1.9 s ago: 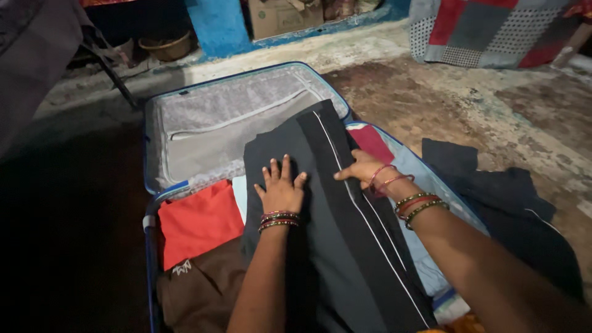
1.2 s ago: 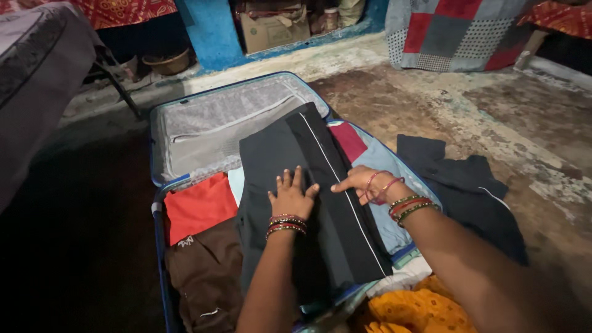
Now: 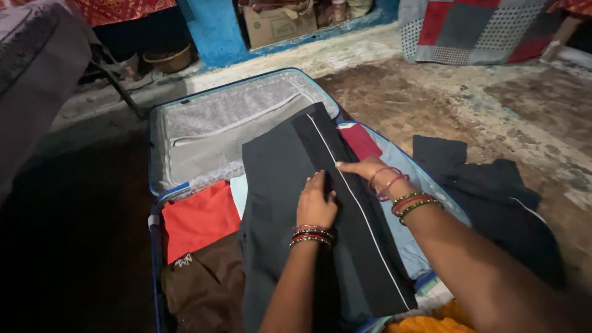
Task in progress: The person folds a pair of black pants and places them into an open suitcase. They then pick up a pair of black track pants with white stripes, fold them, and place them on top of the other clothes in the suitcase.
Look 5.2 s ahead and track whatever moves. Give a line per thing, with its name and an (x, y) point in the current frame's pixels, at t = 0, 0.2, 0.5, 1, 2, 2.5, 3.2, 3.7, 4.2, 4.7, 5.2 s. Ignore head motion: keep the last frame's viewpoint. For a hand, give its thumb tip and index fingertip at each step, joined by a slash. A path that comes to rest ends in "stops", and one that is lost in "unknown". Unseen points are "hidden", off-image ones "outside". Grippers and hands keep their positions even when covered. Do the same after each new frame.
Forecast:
black track pants with white stripe: (319, 217) (319, 217) (316, 216) (314, 208) (311, 207) (310, 173) (324, 160) (326, 179) (316, 171) (323, 170) (322, 168)
left hand: (332, 193)/(321, 170) (331, 192)/(319, 169) (329, 186)/(314, 163) (334, 178)/(311, 165) (301, 144)/(282, 135) (317, 116)/(278, 85) (302, 103)/(283, 67) (286, 99)/(288, 73) (282, 97)/(281, 66) (294, 95)/(294, 76) (285, 94)/(270, 71)
right hand: (341, 167)/(350, 174) (334, 173)/(339, 174) (333, 167)/(332, 168) (325, 137)/(325, 147) (305, 126)/(306, 128) (304, 61)/(300, 67) (317, 18)/(293, 60) (337, 80)/(342, 78) (310, 144)/(310, 100) (337, 105)/(336, 74) (333, 122)/(323, 80)

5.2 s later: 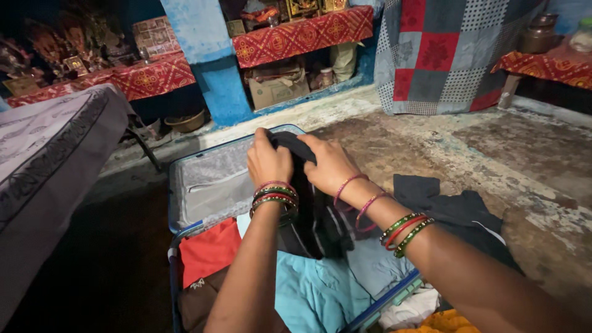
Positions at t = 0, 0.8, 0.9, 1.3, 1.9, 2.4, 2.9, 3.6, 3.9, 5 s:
black track pants with white stripe: (305, 196) (332, 157) (309, 197) (299, 222) (297, 220) (295, 221) (295, 219) (300, 222) (300, 221) (296, 209)
left hand: (276, 146)/(266, 132) (256, 175)/(256, 162) (246, 211)/(248, 209) (245, 226)/(237, 218) (290, 222)/(287, 220) (299, 233)/(295, 222) (314, 243)/(306, 239) (275, 215)/(272, 212) (294, 209)/(291, 212) (252, 182)/(249, 175)
right hand: (309, 163)/(301, 136) (295, 203)/(296, 162) (284, 230)/(289, 197) (316, 196)/(315, 195) (337, 194)/(338, 190) (318, 204)/(324, 202) (337, 210)/(345, 202) (329, 193)/(331, 194) (330, 209)/(340, 214) (339, 167)/(345, 176)

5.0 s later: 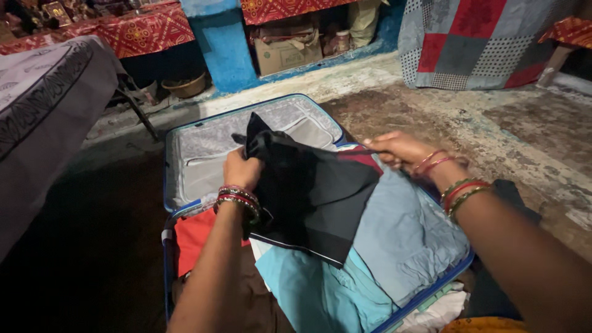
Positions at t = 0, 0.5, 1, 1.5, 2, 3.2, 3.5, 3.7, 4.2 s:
black track pants with white stripe: (310, 194) (298, 193) (298, 194) (307, 197) (315, 203) (316, 207) (326, 199) (334, 178) (272, 237)
left hand: (259, 161)/(254, 152) (245, 142)/(244, 123) (252, 140)/(248, 124) (349, 203)/(340, 190) (309, 197)/(294, 182) (292, 191)/(274, 189) (314, 162)/(307, 148) (315, 139)/(306, 117) (252, 253)/(242, 257)
right hand: (364, 146)/(370, 157) (313, 189)/(309, 184) (299, 160)/(303, 158) (344, 169)/(341, 167) (316, 196)/(315, 174) (334, 185)/(344, 162) (346, 177)/(366, 155) (355, 156)/(381, 136) (303, 235)/(304, 210)

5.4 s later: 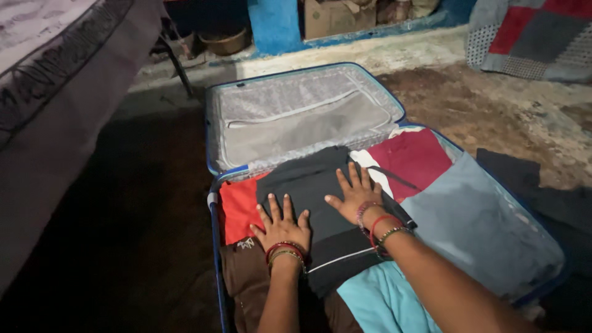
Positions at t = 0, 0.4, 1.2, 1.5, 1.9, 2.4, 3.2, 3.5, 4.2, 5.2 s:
black track pants with white stripe: (314, 217) (320, 217) (326, 214) (299, 205) (286, 216) (282, 224) (282, 230) (284, 231) (285, 218) (294, 220)
left hand: (305, 211)/(284, 194) (303, 212)/(280, 194) (304, 174)/(280, 158) (253, 171)/(228, 161) (237, 206)/(213, 192) (269, 188)/(256, 169) (268, 195)/(256, 182) (269, 195)/(257, 183) (323, 253)/(299, 207) (277, 201)/(282, 211)
right hand: (327, 197)/(340, 169) (336, 198)/(347, 169) (341, 187)/(367, 164) (328, 178)/(348, 153) (315, 195)/(330, 167) (271, 184)/(271, 156) (273, 190)/(281, 177) (277, 190)/(287, 171) (333, 200)/(345, 213) (359, 179)/(355, 179)

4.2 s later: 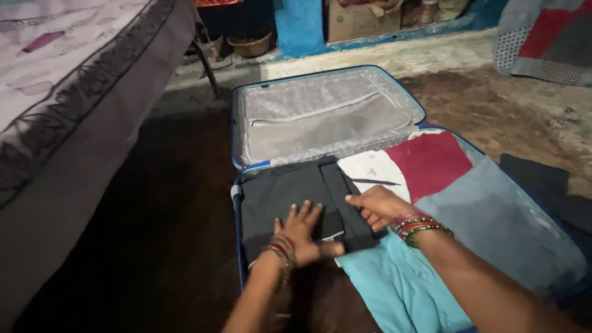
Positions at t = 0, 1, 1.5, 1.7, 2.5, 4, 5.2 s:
left hand: (336, 247)/(314, 203) (293, 197)/(298, 207) (278, 200)/(293, 206) (271, 202)/(282, 204) (280, 188)/(287, 189) (271, 209)/(249, 215) (256, 190)/(231, 193)
right hand: (347, 198)/(358, 212) (373, 179)/(369, 179) (348, 197)/(362, 200) (367, 192)/(368, 178) (334, 209)/(322, 203) (328, 195)/(340, 190) (322, 183)/(344, 177)

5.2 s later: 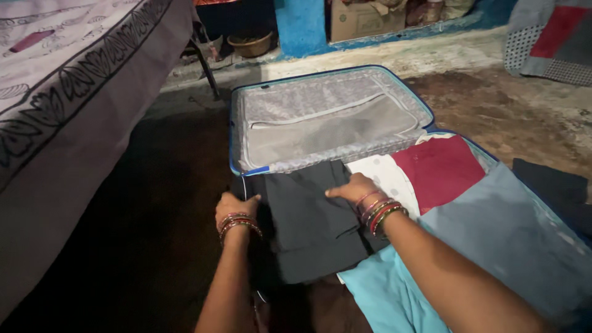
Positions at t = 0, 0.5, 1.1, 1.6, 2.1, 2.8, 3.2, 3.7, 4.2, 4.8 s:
black track pants with white stripe: (305, 225) (311, 222) (314, 227) (315, 224) (313, 218) (310, 218) (312, 219) (301, 211) (303, 215) (304, 220)
left hand: (259, 197)/(233, 200) (275, 189)/(249, 163) (296, 196)/(275, 179) (296, 195)/(275, 178) (307, 227)/(286, 208) (319, 267)/(293, 226) (299, 280)/(293, 231) (270, 259)/(279, 224) (276, 271)/(276, 239) (290, 207)/(276, 184)
right hand: (329, 190)/(352, 182) (323, 181)/(334, 149) (310, 192)/(320, 175) (319, 206)/(332, 180) (328, 207)/(339, 182) (325, 279)/(319, 222) (337, 264)/(325, 223) (333, 244)/(319, 220) (336, 253)/(310, 226) (292, 199)/(291, 179)

